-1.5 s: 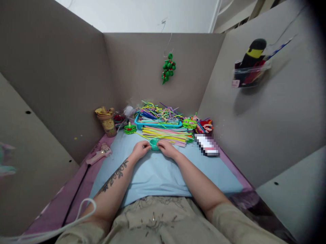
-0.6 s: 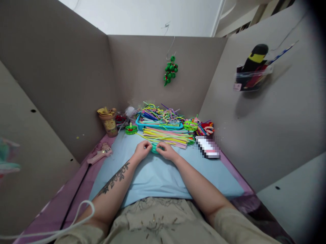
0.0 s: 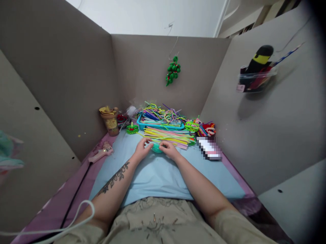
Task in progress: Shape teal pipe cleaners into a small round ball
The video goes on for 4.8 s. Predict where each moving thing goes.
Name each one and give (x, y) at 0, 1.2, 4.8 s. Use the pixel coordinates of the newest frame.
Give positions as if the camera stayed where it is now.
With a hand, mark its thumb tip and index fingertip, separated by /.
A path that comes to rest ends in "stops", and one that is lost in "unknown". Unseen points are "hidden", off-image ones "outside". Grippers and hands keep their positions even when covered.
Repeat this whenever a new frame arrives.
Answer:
left hand: (153, 144)/(153, 141) (149, 140)/(151, 141) (153, 137)/(154, 137)
right hand: (159, 147)/(160, 149) (158, 148)/(158, 138) (157, 150)/(156, 144)

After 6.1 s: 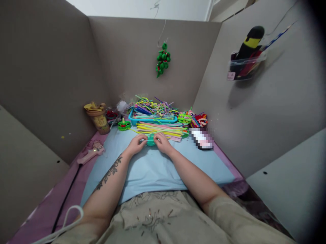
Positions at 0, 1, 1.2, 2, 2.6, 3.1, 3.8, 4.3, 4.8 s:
teal woven pipe cleaner ball: (151, 140) (151, 142) (151, 141) (151, 141) (146, 139) stops
long teal pipe cleaner: hidden hidden hidden hidden hidden hidden (163, 119) (174, 101) (166, 128)
left hand: (146, 141)/(148, 141) (149, 142)/(149, 140) (149, 143)/(149, 140) (150, 144)/(150, 142) (144, 143)/(145, 141) (139, 146)/(146, 137) (141, 146)/(147, 137) (145, 145)/(151, 139) (150, 141)/(152, 138)
right hand: (155, 139)/(154, 141) (153, 140)/(153, 140) (153, 140)/(154, 141) (166, 128)/(164, 125) (169, 132)/(166, 130) (173, 132)/(169, 127) (165, 123)/(164, 124) (180, 110)/(179, 111) (166, 129)/(164, 126)

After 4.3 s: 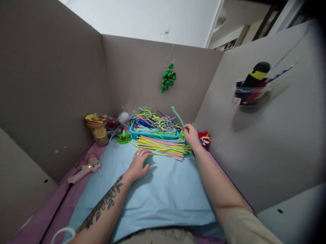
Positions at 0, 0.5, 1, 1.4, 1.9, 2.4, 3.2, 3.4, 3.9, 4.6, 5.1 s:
teal woven pipe cleaner ball: (148, 160) (146, 158) (145, 157) (145, 156) (146, 157) (147, 158) (144, 153) (145, 151) (148, 153) (149, 163) (146, 167)
long teal pipe cleaner: (179, 118) (170, 146) (162, 147) (165, 151) (164, 152) (174, 160) (173, 161) (171, 162) (171, 164) stops
left hand: (147, 164)/(154, 158) (152, 160)/(154, 157) (142, 150)/(140, 145) (141, 149)/(141, 148) (144, 152)/(145, 152) (144, 155)/(147, 153) (143, 156)/(143, 154) (145, 155)/(143, 155) (148, 156)/(146, 155) (149, 157)/(148, 160) (148, 157)/(146, 155)
right hand: (185, 128)/(183, 129) (170, 147)/(168, 144) (166, 146)/(162, 144) (170, 146)/(167, 144) (166, 150)/(163, 146) (156, 157)/(153, 156) (156, 156)/(152, 155) (151, 155)/(149, 155) (152, 154)/(150, 155) (153, 156)/(150, 155) (151, 158)/(149, 160)

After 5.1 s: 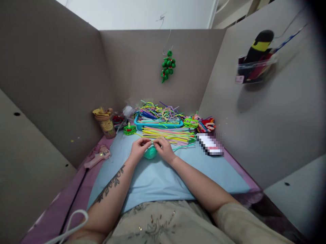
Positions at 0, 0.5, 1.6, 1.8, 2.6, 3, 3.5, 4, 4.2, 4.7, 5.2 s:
teal woven pipe cleaner ball: (150, 152) (151, 152) (152, 150) (152, 150) (153, 149) (152, 146) (152, 146) (153, 145) (153, 145) (155, 154) (152, 157)
left hand: (152, 143)/(150, 142) (151, 143)/(151, 144) (151, 144)/(153, 146) (152, 143)/(153, 146) (155, 144)/(151, 143) (153, 143)/(150, 142) (151, 144)/(151, 144) (153, 145)/(153, 145) (155, 146)/(153, 143) (153, 148)/(156, 143) (153, 150)/(156, 147)
right hand: (155, 143)/(153, 145) (155, 144)/(153, 145) (154, 146)/(151, 144) (154, 145)/(151, 145) (156, 144)/(155, 145) (157, 144)/(156, 143) (158, 143)/(157, 144) (162, 140)/(160, 141) (162, 140)/(160, 141) (160, 143)/(157, 143) (160, 144)/(157, 145)

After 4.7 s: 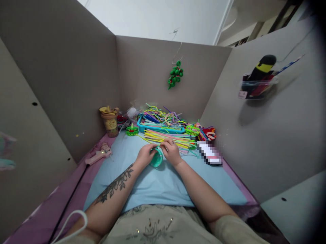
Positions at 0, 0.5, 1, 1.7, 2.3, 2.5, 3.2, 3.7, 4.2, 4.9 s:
teal woven pipe cleaner ball: (156, 157) (153, 159) (151, 152) (153, 144) (142, 138) (147, 138) (150, 140) stops
long teal pipe cleaner: (182, 152) (181, 152) (180, 156) (175, 161) (169, 153) (172, 154) (175, 155) stops
left hand: (155, 151)/(158, 146) (155, 153)/(158, 150) (149, 147)/(152, 145) (153, 146)/(152, 142) (141, 140)/(135, 134) (145, 141)/(142, 136) (148, 144)/(146, 136) (149, 145)/(148, 137) stops
right hand: (162, 146)/(159, 146) (162, 148)/(158, 148) (159, 149)/(158, 145) (156, 150)/(156, 142) (153, 150)/(151, 142) (153, 146)/(151, 142) (156, 146)/(153, 147) (156, 147)/(155, 149) (157, 144)/(158, 146) (157, 145)/(158, 147)

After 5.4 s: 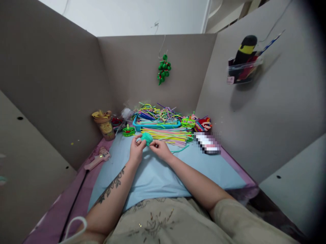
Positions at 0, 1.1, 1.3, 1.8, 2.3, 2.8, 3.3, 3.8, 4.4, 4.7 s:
teal woven pipe cleaner ball: (147, 139) (157, 134) (161, 131) (154, 142) (154, 145) (154, 146) (154, 144) (157, 144) (161, 142) (158, 141)
long teal pipe cleaner: (172, 152) (157, 146) (146, 149) (138, 139) (134, 140) (136, 139) (137, 140) (135, 139) (135, 139) (135, 145)
left hand: (146, 140)/(141, 136) (159, 153)/(159, 143) (144, 140)/(141, 136) (149, 145)/(149, 142) (148, 147)/(150, 148) (148, 146)/(150, 148) (145, 143)/(144, 140) (137, 143)/(139, 141) (135, 137)/(136, 135) (137, 137)/(137, 135)
right hand: (150, 146)/(150, 147) (159, 137)/(160, 138) (161, 137)/(162, 137) (156, 147)/(156, 145) (154, 151)/(153, 148) (155, 148)/(155, 149) (156, 145)/(157, 146) (161, 144)/(162, 145) (163, 141)/(164, 141) (161, 142)/(161, 143)

